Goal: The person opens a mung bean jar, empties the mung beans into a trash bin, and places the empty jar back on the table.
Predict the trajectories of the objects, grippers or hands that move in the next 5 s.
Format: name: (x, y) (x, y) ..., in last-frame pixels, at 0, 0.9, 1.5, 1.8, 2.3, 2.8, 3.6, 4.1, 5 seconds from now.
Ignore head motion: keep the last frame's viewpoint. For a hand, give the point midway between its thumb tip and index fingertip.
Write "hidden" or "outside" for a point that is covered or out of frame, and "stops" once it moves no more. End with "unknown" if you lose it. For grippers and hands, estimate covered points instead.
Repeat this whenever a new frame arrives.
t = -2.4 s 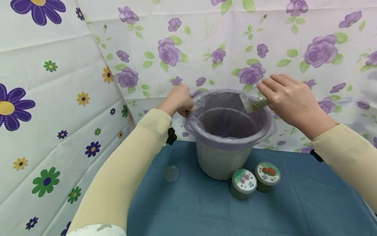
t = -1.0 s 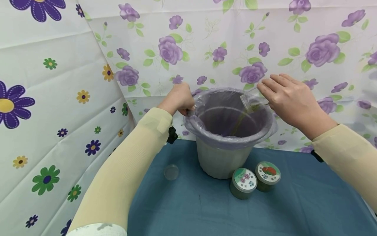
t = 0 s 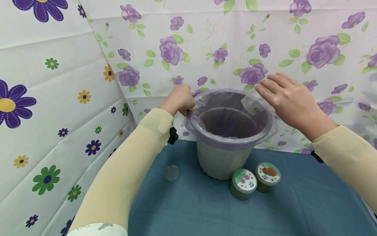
tall clear plastic jar: (259, 99) (260, 100) (259, 102) (260, 102) (259, 102) (260, 101) (288, 97) (311, 116) (304, 160)
right hand: (259, 91) (259, 93) (257, 97) (258, 99) (257, 101) (257, 102) (285, 100) (302, 121) (295, 160)

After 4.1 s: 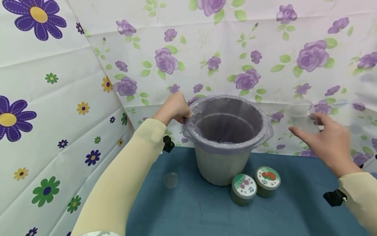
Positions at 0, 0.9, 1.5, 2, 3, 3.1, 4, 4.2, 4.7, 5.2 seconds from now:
tall clear plastic jar: (304, 119) (303, 163) stops
left hand: (186, 115) (187, 117) (188, 118) (187, 118) (181, 109) (179, 108) (196, 175) (206, 188) (215, 208) (216, 212)
right hand: (296, 123) (294, 163) (291, 163) (294, 165) (296, 175) (294, 175) (284, 168) (283, 167) (274, 168) (264, 172)

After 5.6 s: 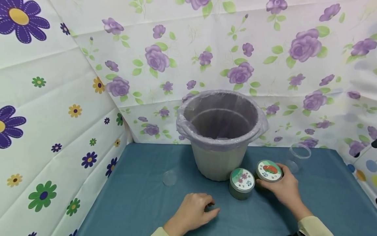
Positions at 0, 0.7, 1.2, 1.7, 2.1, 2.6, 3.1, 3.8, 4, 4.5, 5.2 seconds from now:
short clear jar of mung beans: (268, 177) (265, 181) (241, 188) (236, 195) (235, 200) (235, 200) (233, 195) (234, 194) (236, 195) (236, 198) (236, 199)
round screw lid with red tomato picture: (269, 170) (265, 174) (237, 184) (227, 192) (225, 195) (226, 196) (223, 190) (218, 185) (220, 188) (220, 192) (220, 194)
left hand: (214, 207) (215, 191) (224, 183) (231, 188) (230, 192) (230, 193) (228, 188) (223, 182) (222, 183) (225, 188) (226, 191)
right hand: (263, 169) (256, 171) (233, 182) (224, 190) (222, 195) (222, 195) (220, 192) (222, 190) (224, 191) stops

